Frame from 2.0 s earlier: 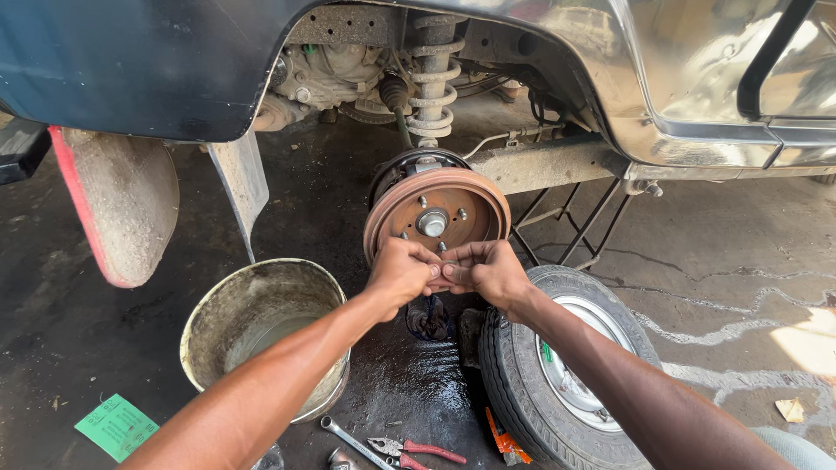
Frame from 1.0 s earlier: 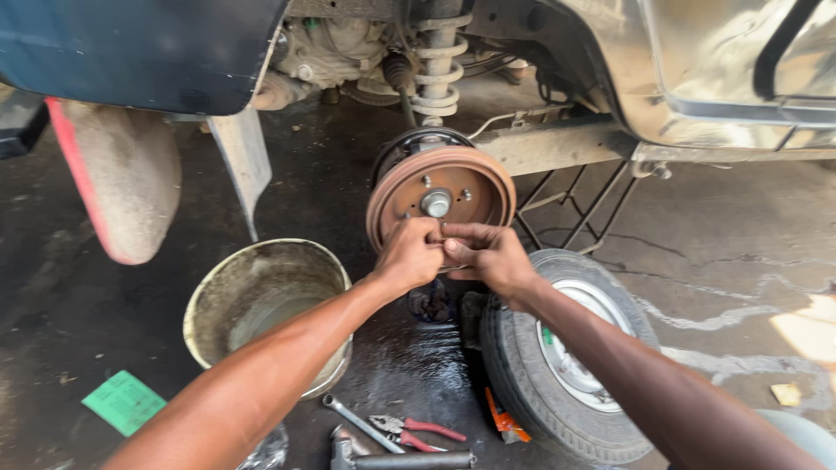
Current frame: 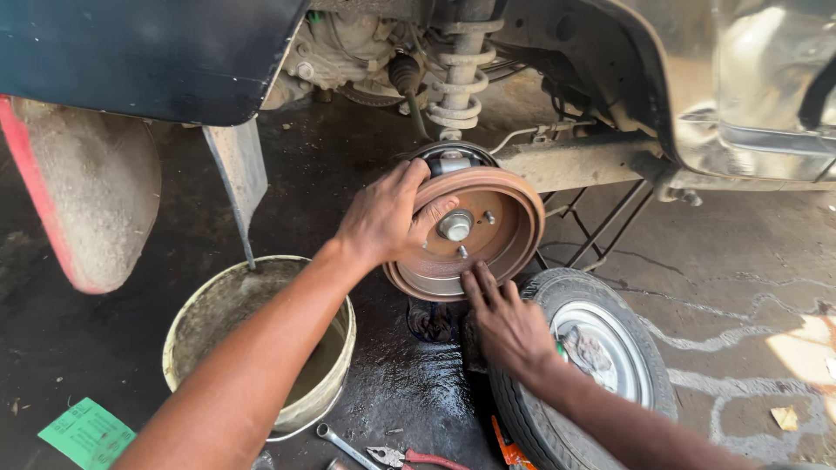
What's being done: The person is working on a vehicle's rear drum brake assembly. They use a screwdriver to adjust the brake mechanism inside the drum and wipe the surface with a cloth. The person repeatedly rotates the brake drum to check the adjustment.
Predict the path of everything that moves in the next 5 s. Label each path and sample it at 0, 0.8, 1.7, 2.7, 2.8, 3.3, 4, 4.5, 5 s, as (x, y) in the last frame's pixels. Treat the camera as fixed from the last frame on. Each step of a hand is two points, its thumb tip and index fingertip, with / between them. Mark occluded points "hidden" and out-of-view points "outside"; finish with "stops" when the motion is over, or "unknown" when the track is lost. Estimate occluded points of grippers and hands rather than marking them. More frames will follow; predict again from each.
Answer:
left hand: (450, 205)/(425, 180) (446, 199)/(422, 182) (415, 228)/(384, 211) (446, 197)/(419, 176) (444, 200)/(417, 178) (446, 200)/(422, 178) stops
right hand: (493, 319)/(473, 268) (474, 317)/(469, 294) (464, 308)/(451, 270) (446, 334)/(441, 287) (435, 332)/(444, 303) (442, 328)/(432, 292) (433, 327)/(439, 280) (457, 319)/(466, 267) (471, 319)/(441, 261)

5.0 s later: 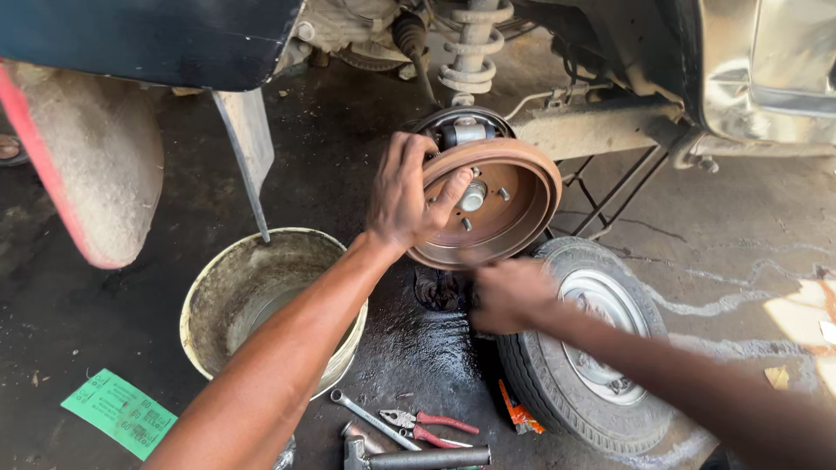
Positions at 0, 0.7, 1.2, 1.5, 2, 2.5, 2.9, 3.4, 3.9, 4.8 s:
left hand: (471, 177)/(436, 152) (439, 200)/(407, 194) (477, 178)/(434, 144) (478, 172)/(434, 143) (439, 177)/(425, 142) (434, 178)/(419, 150) (431, 181)/(419, 155) (429, 184)/(418, 163) (429, 187)/(417, 163) (422, 183)/(411, 163)
right hand: (484, 297)/(453, 239) (461, 309)/(472, 291) (439, 317)/(443, 260) (429, 304)/(441, 277) (432, 322)/(448, 275) (469, 284)/(473, 264) (437, 309)/(443, 267) (489, 272)/(461, 245) (469, 259)/(450, 247) (478, 272)/(472, 248)

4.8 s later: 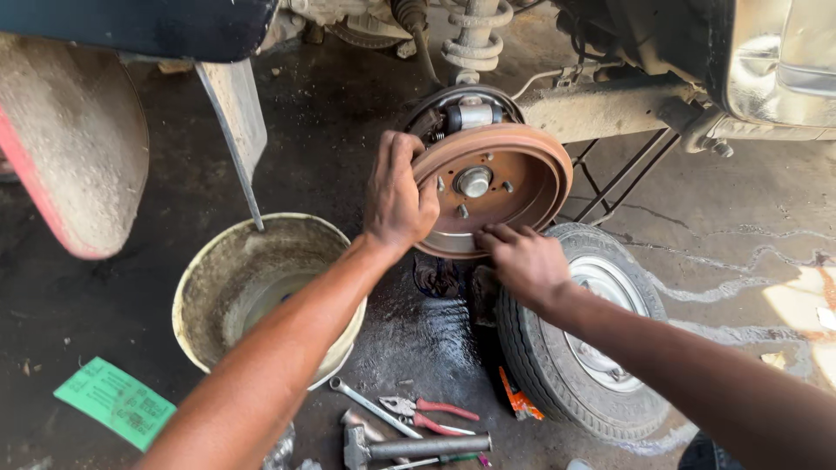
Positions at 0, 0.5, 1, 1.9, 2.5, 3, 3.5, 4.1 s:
left hand: (430, 174)/(419, 152) (437, 177)/(427, 157) (433, 174)/(424, 153) (430, 180)/(420, 158) (438, 186)/(415, 180) (412, 214)/(397, 207) (436, 127)/(417, 136) (427, 134)/(407, 146)
right hand: (486, 265)/(480, 240) (466, 270)/(453, 250) (491, 262)/(489, 254) (492, 292)/(497, 244) (490, 299)/(480, 257) (510, 282)/(483, 239) (432, 293)/(439, 237) (445, 304)/(461, 269)

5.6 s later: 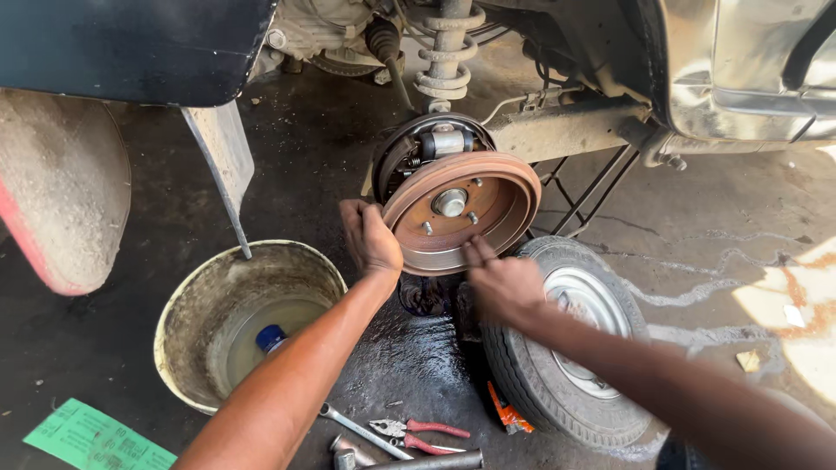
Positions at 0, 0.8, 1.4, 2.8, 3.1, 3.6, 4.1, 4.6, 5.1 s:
left hand: (369, 208)/(371, 212) (367, 216)/(380, 215) (380, 147)/(370, 162) (361, 173)/(361, 180) (361, 172)/(363, 181) (361, 175)/(364, 183) (366, 170)/(369, 178) (362, 172)/(360, 178) (357, 174)/(362, 177)
right hand: (480, 281)/(459, 246) (433, 301)/(414, 234) (435, 311)/(435, 271) (455, 300)/(449, 278) (468, 312)/(473, 277) (463, 300)/(446, 264) (449, 309)/(451, 271) (449, 306)/(449, 268) (437, 307)/(436, 270)

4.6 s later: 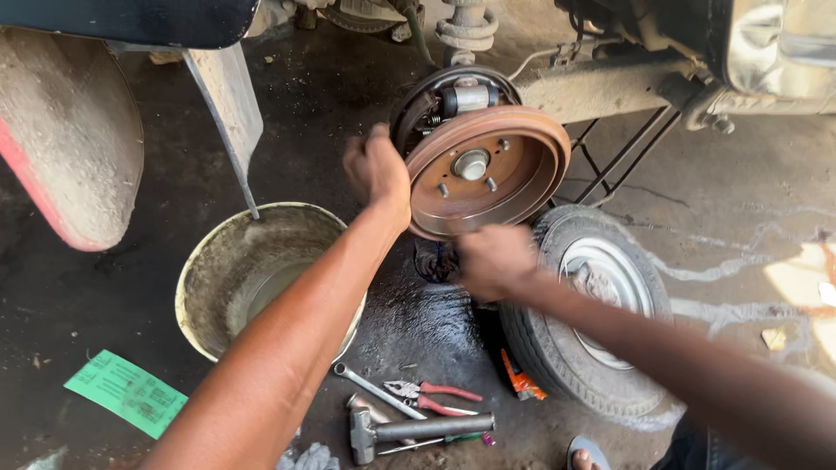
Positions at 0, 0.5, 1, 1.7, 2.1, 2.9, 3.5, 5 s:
green-handled screwdriver: (571, 297) (571, 297) (571, 297) (571, 297) (571, 297) (577, 298) (580, 298) (469, 235)
left hand: (379, 130)/(377, 138) (374, 133)/(379, 138) (374, 148)/(387, 151) (374, 146)/(387, 151) (372, 141)/(380, 148) (488, 260)/(468, 264) (507, 266)/(516, 250) (434, 134)/(410, 146)
right hand: (465, 277)/(467, 238) (453, 277)/(453, 239) (451, 281)/(460, 252) (443, 274)/(447, 229) (450, 278)/(459, 251) (517, 257)/(501, 256) (566, 301)/(568, 285) (465, 234)/(470, 233)

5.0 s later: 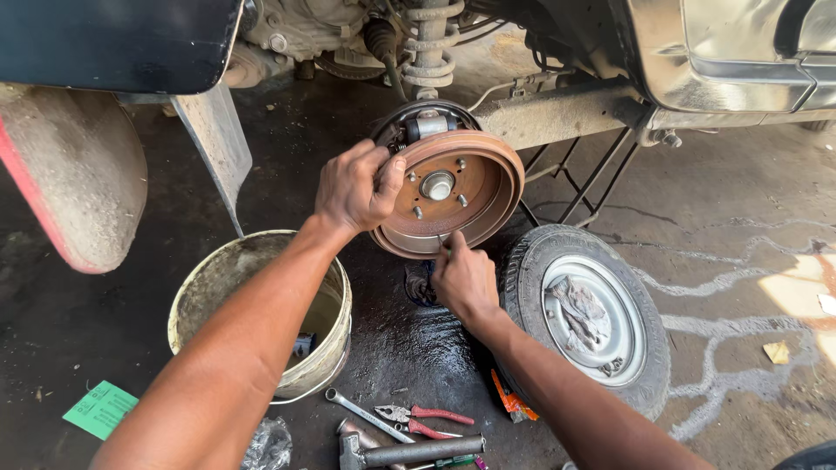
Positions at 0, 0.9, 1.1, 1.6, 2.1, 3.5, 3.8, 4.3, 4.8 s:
small reddish sandpaper piece: hidden hidden hidden hidden hidden (373, 227) (371, 235) (370, 237) (375, 245)
green-handled screwdriver: (441, 244) (441, 246) (455, 242) (415, 244) (452, 243) (420, 251) (427, 250) (448, 250) (423, 247)
left hand: (404, 161)/(387, 173) (425, 173)/(391, 176) (405, 177)/(385, 188) (394, 228)/(377, 249) (394, 237)/(353, 267) (388, 213)/(371, 200) (391, 222)/(371, 218) (384, 225)/(377, 215) (388, 231)/(376, 226)
right hand: (446, 247)/(451, 247) (438, 255)/(439, 247) (455, 245)/(457, 241) (425, 250)/(429, 240) (449, 260)/(454, 243) (424, 252)/(423, 250) (424, 248)/(426, 248) (443, 251)/(440, 248) (424, 249)/(420, 250)

